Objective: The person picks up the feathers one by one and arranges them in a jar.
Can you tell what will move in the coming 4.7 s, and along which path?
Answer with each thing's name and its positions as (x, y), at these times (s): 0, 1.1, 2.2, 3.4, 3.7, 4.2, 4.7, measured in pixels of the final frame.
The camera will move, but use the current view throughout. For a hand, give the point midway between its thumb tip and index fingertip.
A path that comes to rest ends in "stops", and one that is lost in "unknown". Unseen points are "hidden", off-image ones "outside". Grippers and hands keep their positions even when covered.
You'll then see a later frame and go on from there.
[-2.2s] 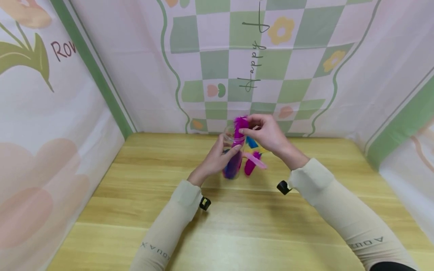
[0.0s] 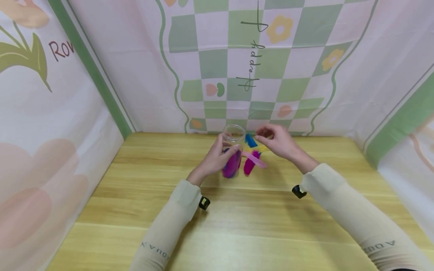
light pink feather: (255, 160) (255, 160) (251, 156) (260, 156) (262, 154) (263, 152) (264, 149)
right hand: (265, 136) (265, 154) (265, 158) (269, 155) (271, 154) (272, 152) (273, 149)

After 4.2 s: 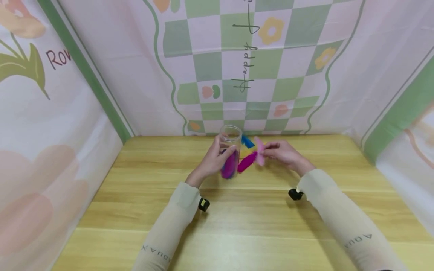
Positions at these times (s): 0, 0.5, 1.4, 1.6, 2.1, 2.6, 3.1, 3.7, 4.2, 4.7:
light pink feather: (260, 151) (260, 148) (260, 145) (260, 144) (258, 141) (256, 137) (250, 132) (247, 127) (245, 119) (240, 124)
right hand: (270, 151) (271, 149) (269, 145) (269, 143) (268, 140) (265, 138) (257, 133) (253, 129) (253, 119) (248, 124)

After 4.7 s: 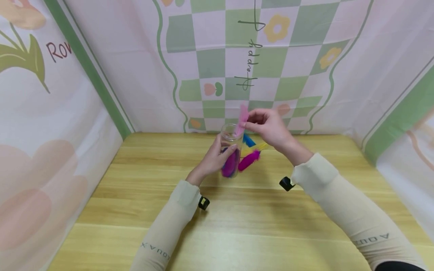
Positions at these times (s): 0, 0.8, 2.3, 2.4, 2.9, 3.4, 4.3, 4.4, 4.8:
light pink feather: (242, 122) (231, 165) stops
right hand: (250, 123) (247, 128) (260, 127) (261, 128) (266, 130) (271, 133) (273, 137) stops

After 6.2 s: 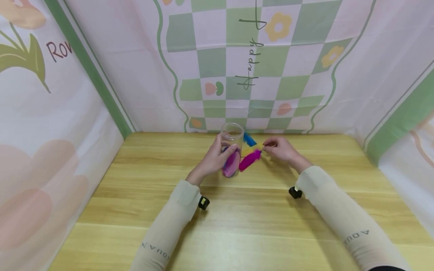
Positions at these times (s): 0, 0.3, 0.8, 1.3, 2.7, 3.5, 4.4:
right hand: (272, 147) (272, 147) (271, 149) (270, 149) (266, 150) (271, 143) (272, 137)

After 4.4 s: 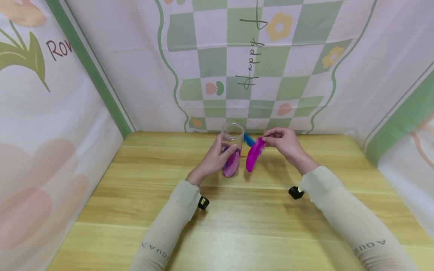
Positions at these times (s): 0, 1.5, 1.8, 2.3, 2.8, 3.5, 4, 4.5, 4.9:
magenta feather: (254, 154) (255, 140) (255, 138) (253, 134) (253, 129) (248, 120) (245, 114) (241, 127) (238, 137)
right hand: (272, 137) (276, 122) (275, 120) (274, 115) (273, 110) (270, 100) (268, 95) (257, 108) (251, 118)

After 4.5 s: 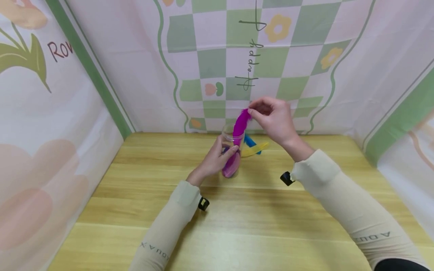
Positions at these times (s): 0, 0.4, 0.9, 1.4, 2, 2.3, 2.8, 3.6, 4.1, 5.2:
magenta feather: (240, 128) (237, 137) (234, 144) (230, 158) stops
right hand: (257, 109) (250, 119) (245, 128) (244, 128) (255, 123) (262, 125) (269, 127) (276, 134) (278, 138) (272, 142)

